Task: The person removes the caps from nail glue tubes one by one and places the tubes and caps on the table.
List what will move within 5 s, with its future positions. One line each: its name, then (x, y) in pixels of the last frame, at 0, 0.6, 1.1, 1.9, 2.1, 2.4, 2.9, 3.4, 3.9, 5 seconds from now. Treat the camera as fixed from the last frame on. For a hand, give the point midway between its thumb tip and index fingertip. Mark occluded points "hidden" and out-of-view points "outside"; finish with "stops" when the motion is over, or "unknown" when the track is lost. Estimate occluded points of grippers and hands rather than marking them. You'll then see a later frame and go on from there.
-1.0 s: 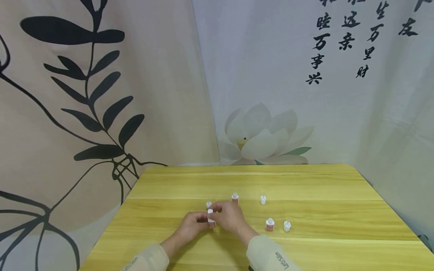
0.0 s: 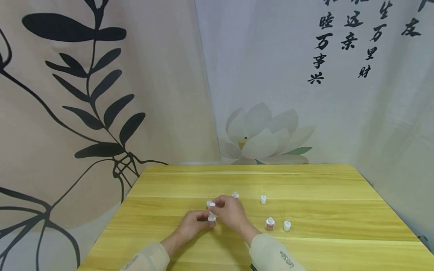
white nail glue cap with brush: (212, 205) (214, 203) (215, 203) (218, 200) (219, 200) (220, 200) (221, 200) stops
right hand: (206, 206) (208, 204) (209, 204) (212, 201) (213, 200) (213, 201) (215, 201) stops

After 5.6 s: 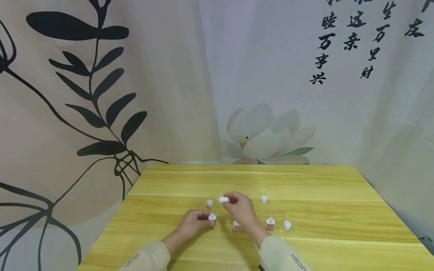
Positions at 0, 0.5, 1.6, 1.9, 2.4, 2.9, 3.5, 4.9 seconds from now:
white nail glue cap with brush: (224, 199) (225, 199) (227, 198) (228, 198) (231, 196) (231, 195) (234, 193) (236, 193)
right hand: (219, 199) (220, 199) (221, 198) (222, 198) (224, 196) (225, 195) (228, 192) (230, 193)

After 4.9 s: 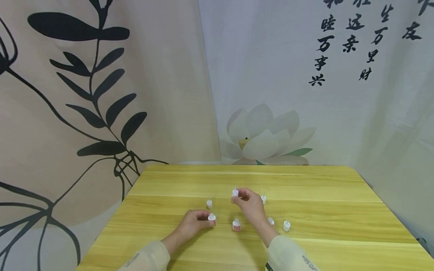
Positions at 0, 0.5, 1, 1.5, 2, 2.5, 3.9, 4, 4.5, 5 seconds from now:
white nail glue cap with brush: (235, 193) (235, 197) (236, 200) (237, 202) (238, 204) (239, 206) (239, 211) stops
right hand: (229, 193) (230, 198) (230, 201) (231, 203) (233, 205) (233, 208) (234, 213) stops

